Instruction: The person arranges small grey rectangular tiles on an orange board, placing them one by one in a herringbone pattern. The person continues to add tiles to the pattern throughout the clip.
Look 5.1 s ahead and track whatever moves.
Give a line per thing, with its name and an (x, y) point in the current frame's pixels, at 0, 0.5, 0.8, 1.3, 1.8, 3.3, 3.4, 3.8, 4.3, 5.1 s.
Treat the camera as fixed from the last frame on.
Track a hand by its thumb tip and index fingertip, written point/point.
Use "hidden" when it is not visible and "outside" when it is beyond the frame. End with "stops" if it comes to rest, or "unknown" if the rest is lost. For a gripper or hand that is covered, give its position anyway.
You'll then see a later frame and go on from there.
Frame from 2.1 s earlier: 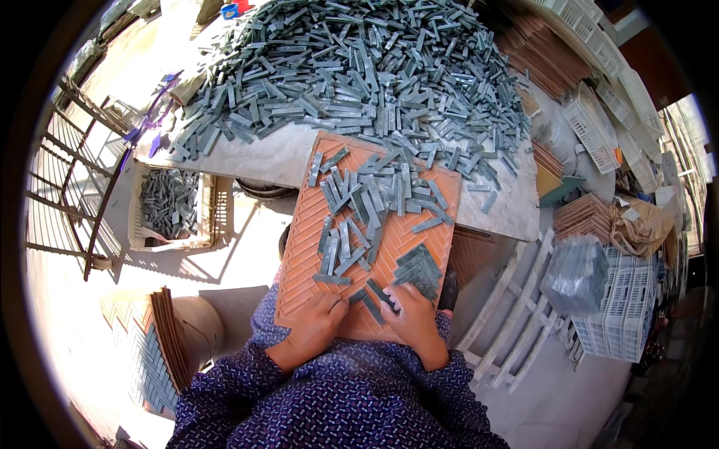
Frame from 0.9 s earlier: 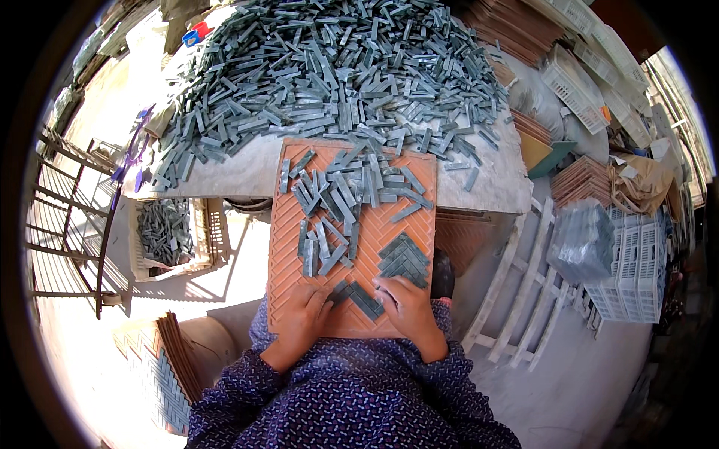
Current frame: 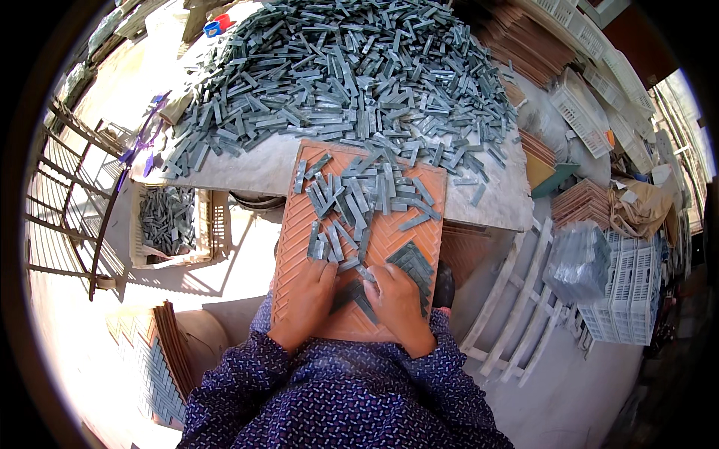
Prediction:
grey rectangular tile: (348, 265) (348, 275) (346, 279) (346, 280) (347, 280) hidden hidden hidden hidden hidden
grey rectangular tile: (345, 235) (345, 235) (345, 235) (345, 235) (345, 235) (371, 261) stops
grey rectangular tile: (335, 242) (335, 242) (335, 242) (335, 242) (335, 242) (335, 242) (335, 242) (333, 242) (338, 238) (342, 271)
left hand: (335, 282)/(334, 268) (334, 292)/(337, 281) (332, 293)/(336, 280) (330, 298)/(336, 282) (332, 290)/(338, 280) (340, 264)/(330, 256) (339, 264)/(330, 256) (344, 263)/(329, 253) (325, 255)/(320, 251) (326, 282)/(326, 274)
right hand: (366, 284)/(371, 270) (377, 299)/(378, 289) (376, 293)/(379, 284) (375, 289)/(378, 279) (361, 255)/(364, 235) (378, 275)/(381, 262) (379, 281)/(380, 266) (379, 291)/(375, 268) (372, 271)/(375, 256) (372, 262)/(375, 241)

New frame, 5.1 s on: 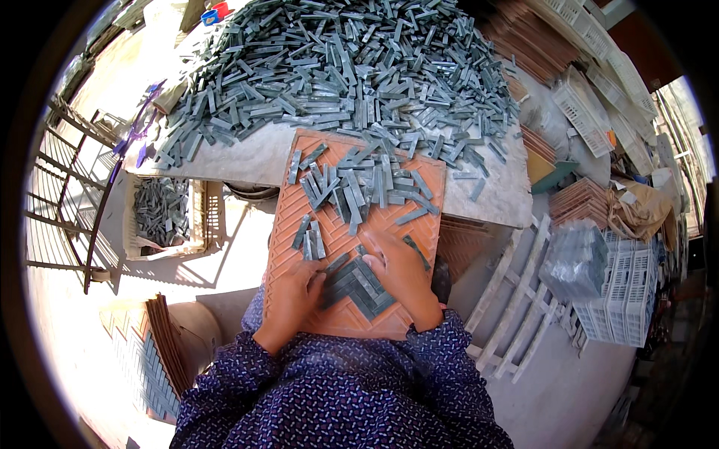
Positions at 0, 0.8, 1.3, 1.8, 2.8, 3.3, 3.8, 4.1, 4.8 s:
grey rectangular tile: (365, 256) (374, 269) hidden hidden hidden hidden hidden hidden hidden
grey rectangular tile: hidden hidden hidden hidden hidden (353, 221) (368, 221) (374, 242) (371, 247)
left hand: (320, 275)/(319, 267) (330, 272)/(328, 266) (299, 257)/(298, 253) (313, 257)/(313, 251) (303, 248)/(302, 229) (329, 266)/(332, 256) (330, 262)/(333, 256) stops
right hand: (367, 256)/(370, 234) (387, 282)/(388, 267) (326, 260)/(334, 245) (334, 254)/(334, 247) (356, 243)/(350, 239) (374, 233)/(377, 224) (361, 228)/(376, 210) (382, 253)/(384, 243) (376, 249)/(377, 243)

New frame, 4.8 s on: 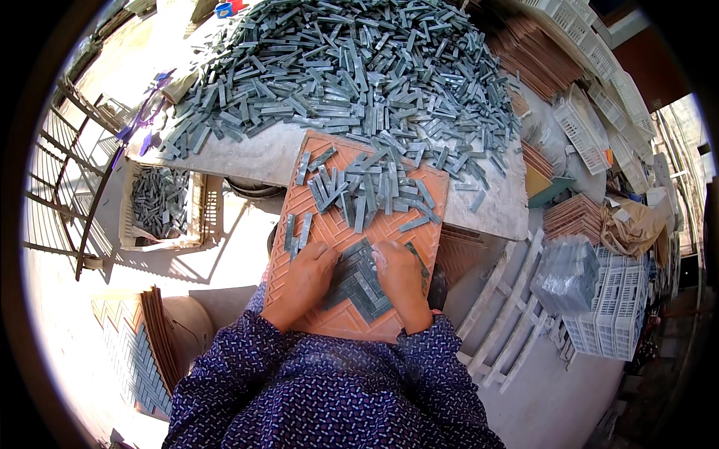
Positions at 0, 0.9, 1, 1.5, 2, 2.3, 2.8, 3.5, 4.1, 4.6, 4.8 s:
grey rectangular tile: hidden (394, 233) (388, 236) (370, 236) (373, 240) (374, 242) hidden hidden hidden hidden hidden
grey rectangular tile: hidden hidden hidden hidden hidden hidden (391, 214) (375, 226) (372, 226) (373, 230) hidden
left hand: (332, 262)/(334, 259) (358, 226)/(353, 212) (357, 225)/(354, 213) (337, 250)/(340, 238) (332, 251)/(330, 248) (336, 247)/(333, 245) (340, 244)/(342, 240) (341, 237)/(340, 232) (338, 242)/(336, 232) (340, 236)/(343, 230) (328, 229)/(332, 223)
right hand: (376, 254)/(378, 248) (395, 218)/(397, 208) (393, 222)/(391, 210) (378, 249)/(374, 230) (380, 250)/(380, 236) (393, 237)/(394, 227) (394, 212)/(401, 200) (381, 233)/(386, 224) (382, 231)/(385, 230) (385, 234)/(387, 227) (370, 209)/(368, 199)

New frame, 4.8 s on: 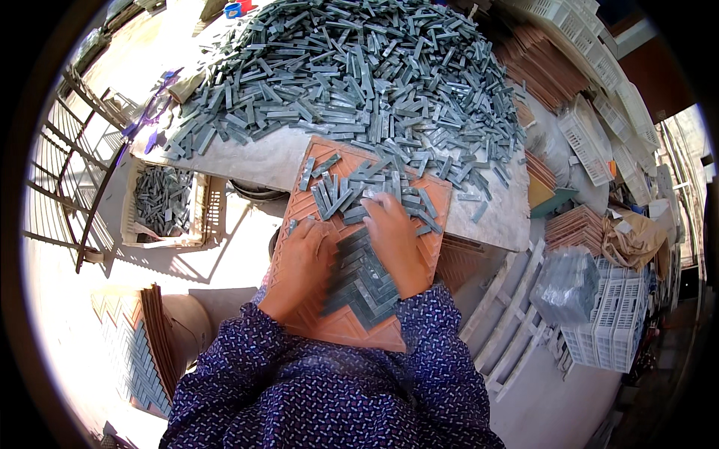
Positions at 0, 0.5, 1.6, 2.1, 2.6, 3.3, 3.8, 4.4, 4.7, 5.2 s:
grey rectangular tile: (292, 259) (290, 257) (275, 277) (275, 285) (279, 295) (279, 295) (281, 294) (288, 308) (284, 311) hidden
grey rectangular tile: (304, 235) (304, 235) (304, 235) (304, 235) (304, 235) (304, 235) (316, 241) (309, 250) stops
grey rectangular tile: hidden (358, 232) (307, 293) (311, 301) (306, 295) stops
left hand: (327, 236)/(331, 230) (301, 273)/(292, 260) (289, 294)/(281, 271) (285, 297)/(280, 284) (282, 308)/(280, 294) (276, 295)/(274, 286) (285, 310)/(281, 293) (291, 319)/(284, 307) (290, 322)/(284, 307) (143, 240)/(123, 229)
right hand: (369, 217)/(368, 207) (354, 242)/(360, 223) (317, 286)/(307, 274) (318, 293)/(308, 282) (329, 295)/(327, 283) (322, 263)/(323, 253) (320, 255)/(326, 234) (312, 309)/(311, 288) (315, 308)/(313, 290) (326, 280)/(328, 266)

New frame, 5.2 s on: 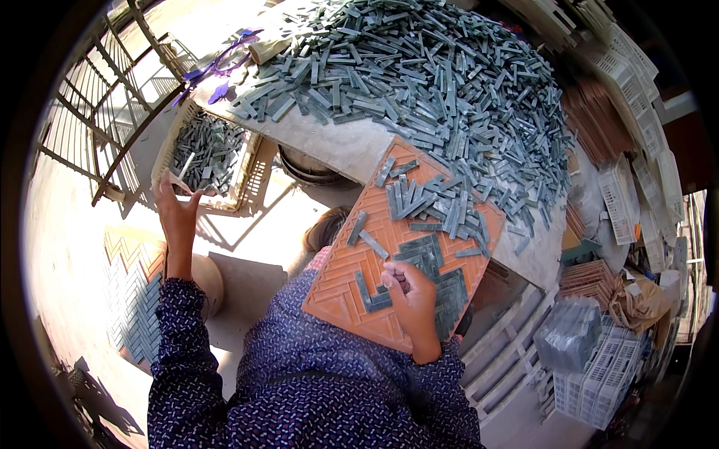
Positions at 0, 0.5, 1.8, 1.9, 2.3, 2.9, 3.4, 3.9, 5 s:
grey rectangular tile: (357, 228) (359, 226) (342, 281) (349, 278) (347, 279) (344, 281) (344, 281) (344, 281) hidden
grey rectangular tile: (374, 245) (383, 254) (370, 279) stops
grey rectangular tile: hidden hidden hidden hidden hidden (428, 225) (402, 252) (373, 264) (349, 263)
grey rectangular tile: hidden hidden (393, 202) (393, 202) (396, 197) (354, 261) (349, 263) (348, 274) (347, 271)
left hand: (191, 187)/(172, 169) (362, 242)/(353, 222) (329, 292)/(328, 283) (339, 277)/(336, 270) (398, 216)/(396, 209) (342, 268)/(346, 256) (333, 275)/(336, 260) (328, 286)/(332, 274) (330, 282)/(328, 276)
right hand: (381, 277)/(386, 264) (383, 253)/(385, 240) (396, 257)/(399, 249) (408, 240)/(413, 237) (428, 220)/(432, 219) (417, 239)/(433, 217) (392, 262)/(403, 239) (390, 252)/(390, 253) (389, 257)/(391, 253)

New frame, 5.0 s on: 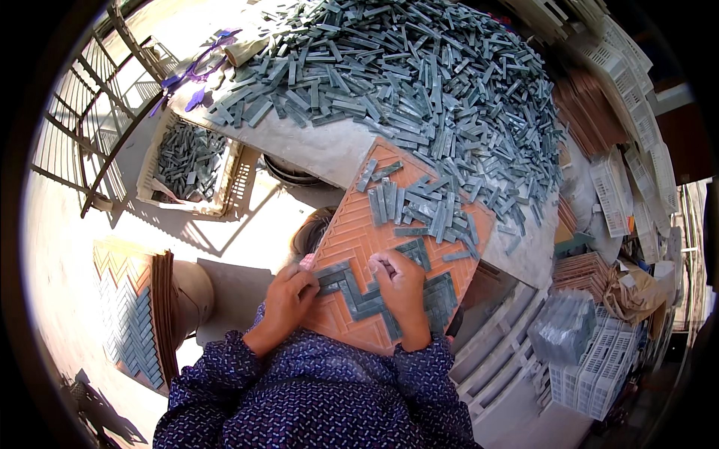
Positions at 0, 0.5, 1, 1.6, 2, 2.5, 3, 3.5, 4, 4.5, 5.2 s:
grey rectangular tile: (366, 175) (366, 175) (366, 175) (366, 175) (366, 175) (366, 175) (366, 175) (366, 175) (368, 175) (365, 179) (330, 254)
grey rectangular tile: (374, 208) (374, 208) (374, 208) (374, 208) (374, 208) (375, 212) (340, 259) (340, 258) hidden hidden hidden
grey rectangular tile: (382, 204) (382, 204) (383, 202) (356, 268) (359, 271) (361, 265) (358, 273) (358, 273) hidden hidden hidden
grey rectangular tile: hidden hidden hidden hidden hidden hidden (397, 208) (397, 211) (370, 253) (362, 257) (361, 260)
left hand: (316, 289)/(313, 284) (321, 284)/(314, 280) (328, 254)/(321, 249) (328, 257)/(325, 252) (348, 230)/(350, 219) (362, 215)/(378, 203) (327, 266)/(329, 252) (322, 258)/(329, 250) (366, 189)/(359, 174) (355, 192)/(351, 182) (316, 265)/(315, 255)
right hand: (373, 263)/(376, 259) (384, 238)/(389, 235) (381, 214)/(391, 213) (354, 279)/(365, 267) (359, 282)/(362, 261) (358, 278)/(361, 254) (375, 268)/(379, 256) (395, 223)/(405, 214) (370, 266)/(379, 254) (364, 269)/(372, 265) (366, 269)/(366, 251)

